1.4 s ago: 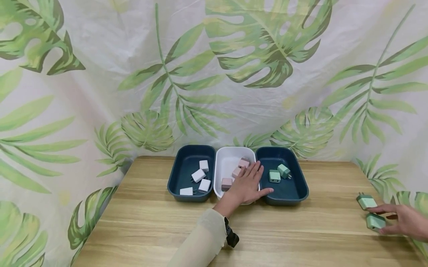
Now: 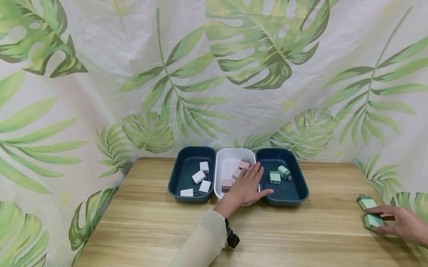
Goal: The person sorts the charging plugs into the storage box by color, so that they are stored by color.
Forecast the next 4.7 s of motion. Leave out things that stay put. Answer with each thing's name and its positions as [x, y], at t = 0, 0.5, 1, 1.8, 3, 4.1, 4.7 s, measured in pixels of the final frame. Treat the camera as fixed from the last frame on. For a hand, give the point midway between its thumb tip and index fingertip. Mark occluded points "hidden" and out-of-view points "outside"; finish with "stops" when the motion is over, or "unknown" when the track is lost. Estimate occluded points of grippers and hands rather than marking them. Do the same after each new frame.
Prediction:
green charging plug: [374, 221] [366, 214] [357, 207] [342, 197] [317, 188] [300, 185] [290, 194]
right hand: [360, 220] [354, 214] [344, 206] [329, 197] [305, 188] [289, 184] [288, 183]

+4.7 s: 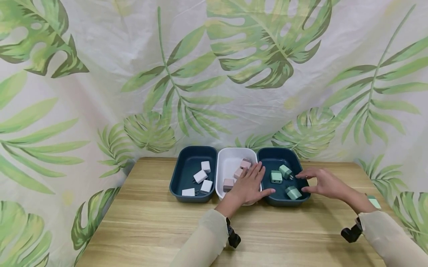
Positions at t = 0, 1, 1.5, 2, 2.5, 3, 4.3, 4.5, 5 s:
green charging plug: [373, 202] [373, 202] [373, 202] [373, 202] [373, 202] [373, 202] [369, 203] [369, 203] [365, 205]
right hand: [290, 183] [302, 180] [315, 182] [329, 186] [342, 194] [350, 198] [355, 202] [355, 202] [351, 202]

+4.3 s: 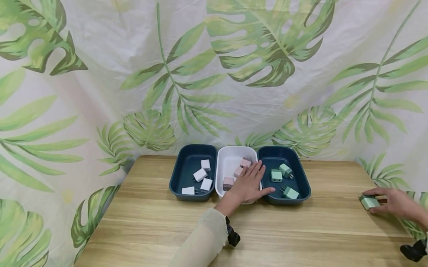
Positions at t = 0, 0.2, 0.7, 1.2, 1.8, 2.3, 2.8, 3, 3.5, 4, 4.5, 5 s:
green charging plug: [370, 202] [369, 203] [365, 204] [357, 199] [348, 192] [342, 187] [330, 182] [325, 180] [312, 179] [299, 179] [288, 179] [281, 179]
right hand: [356, 201] [355, 201] [351, 202] [342, 199] [335, 191] [328, 185] [318, 182] [312, 180] [298, 178] [286, 178] [276, 178] [269, 178]

